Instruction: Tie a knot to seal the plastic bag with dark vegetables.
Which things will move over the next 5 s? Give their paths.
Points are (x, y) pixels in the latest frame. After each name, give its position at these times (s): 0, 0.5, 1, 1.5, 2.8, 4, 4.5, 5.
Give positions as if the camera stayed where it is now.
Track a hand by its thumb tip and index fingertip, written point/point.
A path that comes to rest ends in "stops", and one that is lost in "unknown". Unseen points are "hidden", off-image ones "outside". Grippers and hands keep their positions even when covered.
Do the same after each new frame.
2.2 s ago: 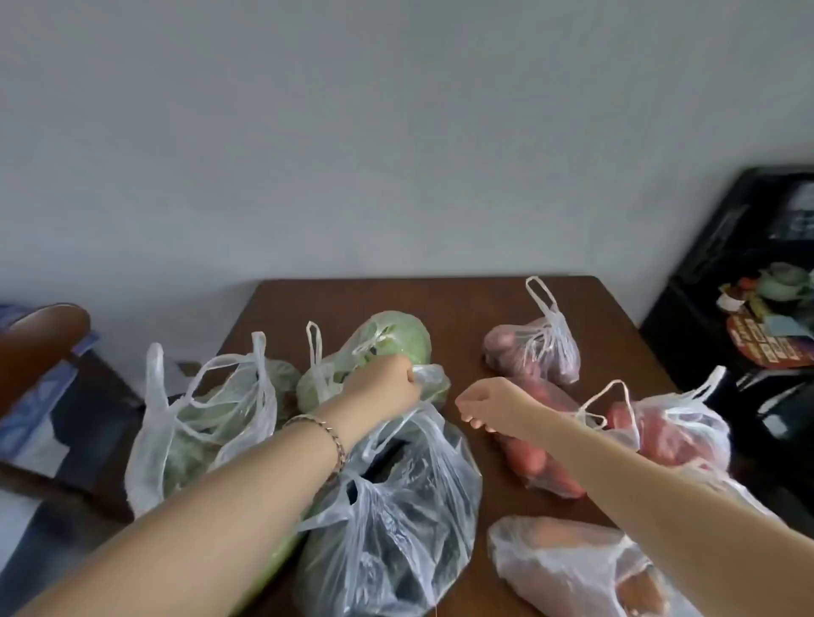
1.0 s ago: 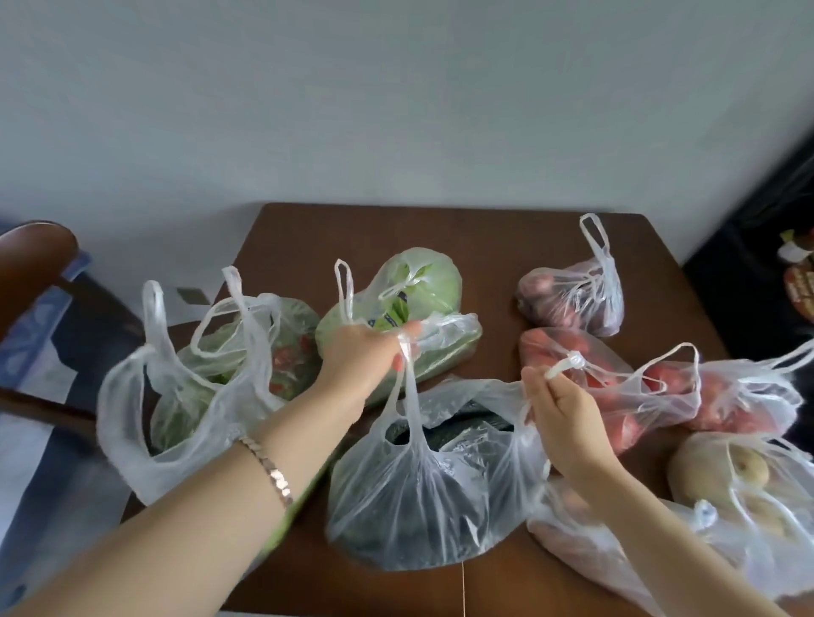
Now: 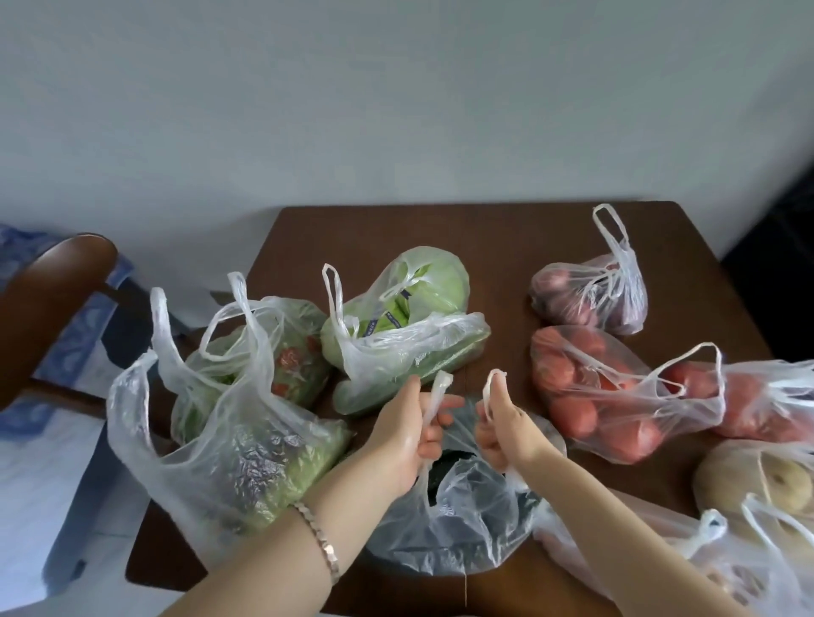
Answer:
plastic bag of dark vegetables: (460, 502) (449, 501) (447, 500) (444, 498) (440, 485) stops
left hand: (417, 385)/(458, 406) (456, 391)/(461, 401) (453, 378)/(461, 398) (456, 404)/(441, 419) (357, 425)/(343, 430) (428, 401)/(436, 410) (442, 392)/(451, 404) (448, 421)/(433, 406)
right hand: (488, 366)/(494, 417) (447, 418)/(448, 439) (488, 392)/(482, 392) (465, 427)/(449, 428) (530, 444)/(544, 450) (451, 422)/(449, 447) (434, 451)/(443, 477) (438, 449)/(449, 476)

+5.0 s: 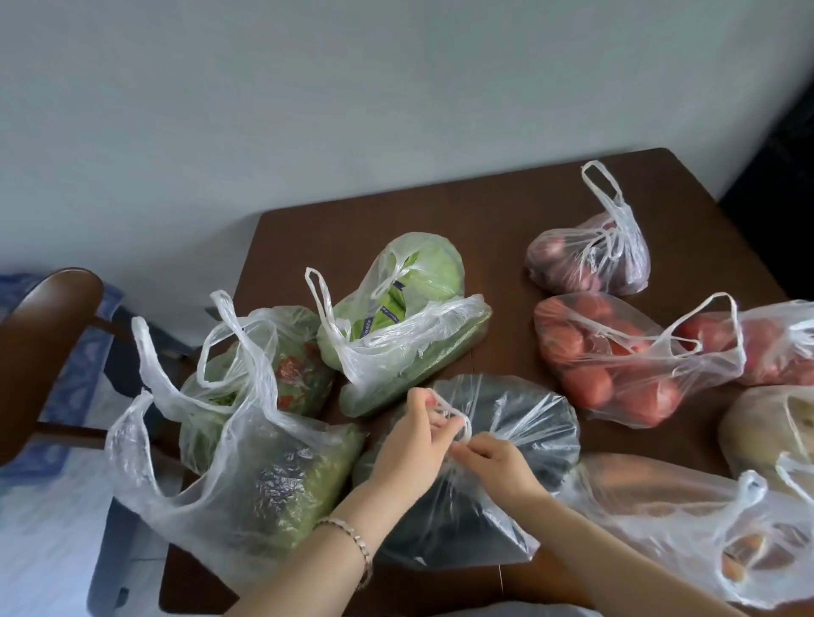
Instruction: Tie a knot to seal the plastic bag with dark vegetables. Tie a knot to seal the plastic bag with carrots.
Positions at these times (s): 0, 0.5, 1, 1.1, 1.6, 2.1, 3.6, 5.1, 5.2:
plastic bag of dark vegetables: (464, 477) (465, 478) (463, 481) (463, 480) (462, 479) (466, 478) (466, 481) (481, 467) (481, 467)
plastic bag of carrots: (687, 522) (687, 522) (687, 522) (687, 522) (687, 522) (687, 522) (687, 522) (724, 521) (728, 515)
left hand: (458, 412)/(441, 398) (459, 441)/(455, 439) (461, 435)/(461, 442) (462, 436)/(465, 442) (461, 438)/(465, 438) (451, 438)/(457, 444) (441, 449)/(452, 462) (702, 454)/(694, 465) (700, 409)/(692, 425)
right hand: (452, 441)/(467, 468) (464, 433)/(457, 448) (458, 444)/(458, 422) (466, 452)/(452, 435) (463, 449)/(448, 439) (455, 453)/(467, 445) (485, 486)/(487, 487) (786, 411)/(785, 431) (799, 381)/(776, 391)

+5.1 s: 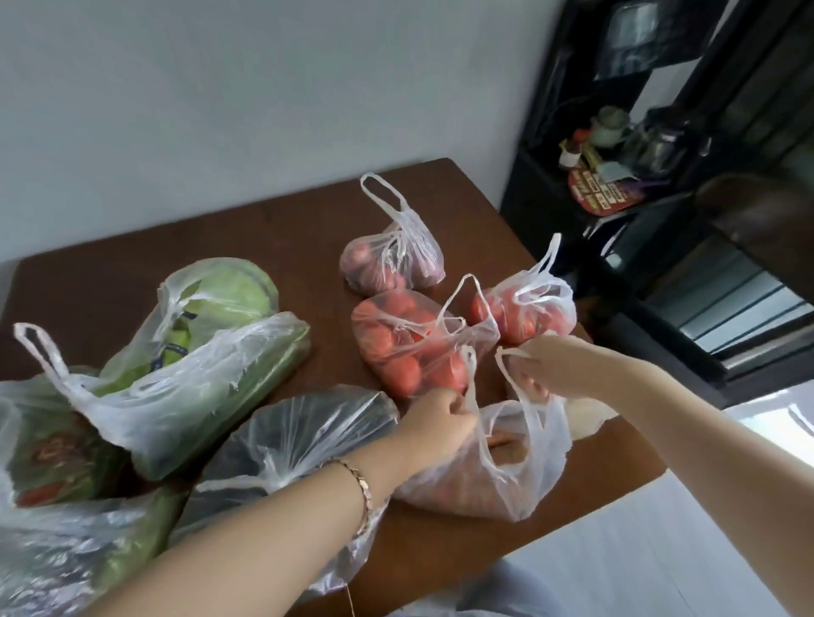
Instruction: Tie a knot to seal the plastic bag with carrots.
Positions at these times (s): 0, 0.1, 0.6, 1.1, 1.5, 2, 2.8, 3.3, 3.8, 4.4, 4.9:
plastic bag of carrots: (483, 464) (484, 458) (508, 438) (493, 446) (495, 457) (495, 463) (491, 459) (480, 459) (481, 459) (492, 450) (483, 455)
left hand: (471, 412)/(462, 425) (464, 375)/(459, 390) (400, 357)/(412, 359) (461, 357)/(461, 352) (483, 366)/(481, 363) (481, 395)/(476, 406) (446, 397)/(464, 401) (383, 406)/(400, 411) (413, 404)/(425, 429) (459, 408)/(480, 422) (423, 399)/(442, 386)
right hand: (514, 361)/(523, 376) (518, 335)/(513, 346) (520, 336)/(548, 333) (483, 351)/(479, 366) (470, 373)/(464, 390) (480, 377)/(478, 391) (476, 379)/(485, 407) (503, 382)/(509, 409) (501, 399)/(516, 419) (485, 351)/(473, 362) (465, 415)/(469, 436)

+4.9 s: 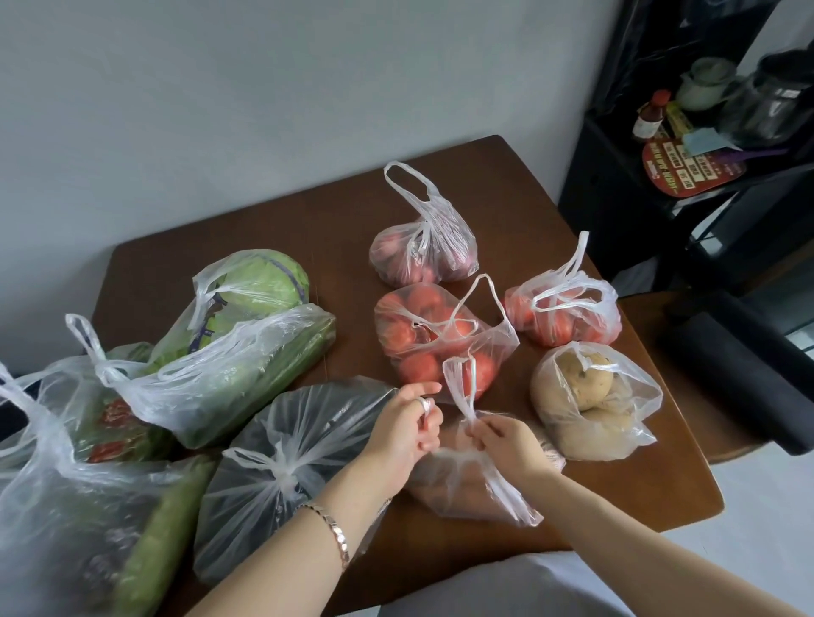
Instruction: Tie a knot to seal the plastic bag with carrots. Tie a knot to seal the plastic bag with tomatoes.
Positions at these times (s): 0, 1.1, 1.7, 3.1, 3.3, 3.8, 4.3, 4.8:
clear plastic bag of tomatoes: (438, 340) (438, 340) (438, 340) (438, 340) (438, 340) (440, 342) (445, 345) (453, 355)
left hand: (426, 404)/(446, 393) (471, 436)/(472, 434) (470, 442)/(471, 453) (463, 446)/(467, 456) (458, 438)/(458, 447) (402, 342)/(424, 327) (381, 246)/(386, 282) (381, 314)/(377, 321)
right hand: (473, 423)/(473, 447) (478, 427)/(468, 444) (468, 452)/(453, 434) (463, 452)/(467, 457) (465, 455)/(470, 463) (501, 311)/(510, 274) (498, 296)/(507, 279) (531, 274)/(545, 283)

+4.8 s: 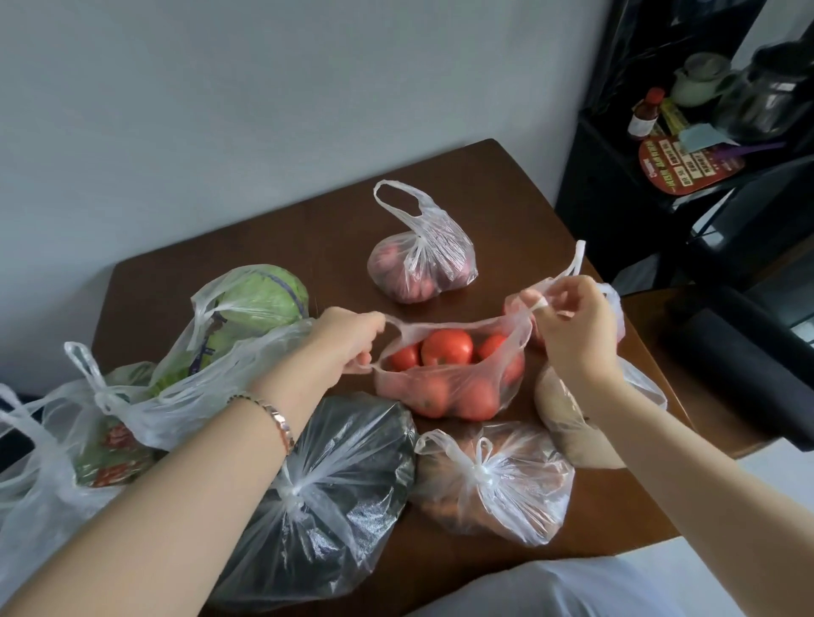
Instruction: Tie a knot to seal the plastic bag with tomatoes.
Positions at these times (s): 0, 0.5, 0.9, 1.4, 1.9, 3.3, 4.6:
left hand: (378, 329)/(374, 337) (410, 306)/(425, 297) (426, 355)/(442, 351) (452, 377)/(433, 368) (445, 380)/(452, 383) (454, 353)/(436, 358) (452, 346)/(438, 352)
right hand: (527, 285)/(542, 293) (510, 337)/(510, 346) (497, 333)/(487, 328) (455, 371)/(447, 371) (451, 392)/(440, 381) (459, 361)/(458, 352) (470, 370)/(461, 362)

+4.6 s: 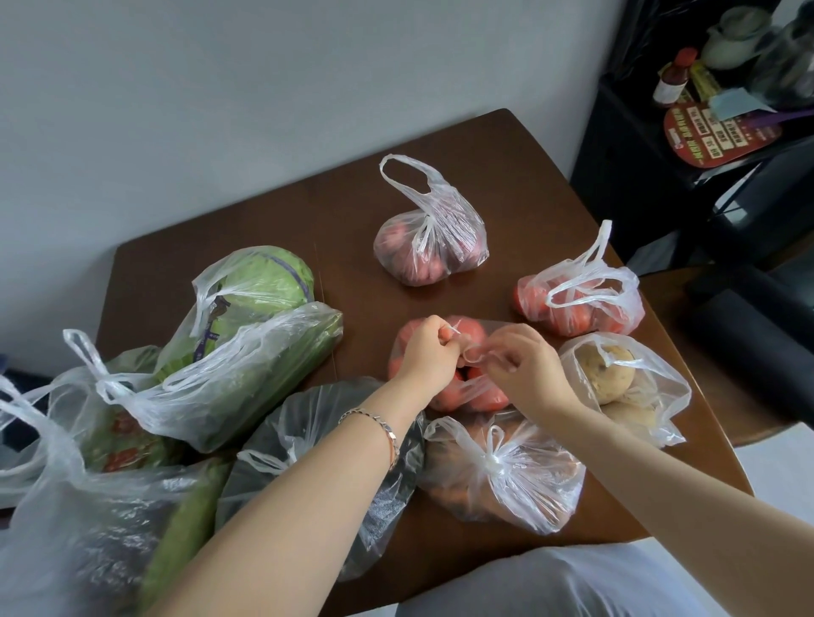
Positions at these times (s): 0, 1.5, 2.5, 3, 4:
left hand: (463, 332)/(448, 339) (469, 336)/(465, 333) (467, 311)/(471, 311) (453, 336)/(455, 332) (456, 346)/(455, 344)
right hand: (481, 358)/(472, 349) (478, 306)/(467, 302) (449, 353)/(458, 367) (457, 339)/(455, 356) (453, 347)/(450, 340)

